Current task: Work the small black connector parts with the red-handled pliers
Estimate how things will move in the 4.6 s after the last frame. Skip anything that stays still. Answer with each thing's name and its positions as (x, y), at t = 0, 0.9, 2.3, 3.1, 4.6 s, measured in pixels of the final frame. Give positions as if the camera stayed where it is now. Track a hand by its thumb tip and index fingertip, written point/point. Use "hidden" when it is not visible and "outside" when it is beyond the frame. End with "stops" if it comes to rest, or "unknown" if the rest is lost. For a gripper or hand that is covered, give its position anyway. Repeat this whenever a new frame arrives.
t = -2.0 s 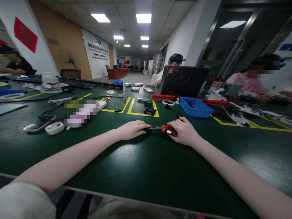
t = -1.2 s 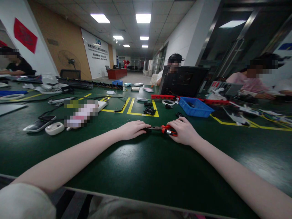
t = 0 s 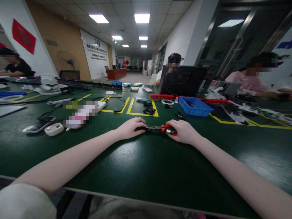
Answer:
small black connector part: (141, 129) (141, 129) (143, 133) stops
left hand: (144, 131)/(148, 128) (147, 137)/(147, 130) (148, 139)/(149, 134) (149, 142)/(149, 135) (150, 143)/(149, 134)
right hand: (167, 132)/(166, 127) (164, 133)/(164, 124) (159, 137)/(161, 132) (162, 135)/(164, 131) (160, 137)/(165, 135)

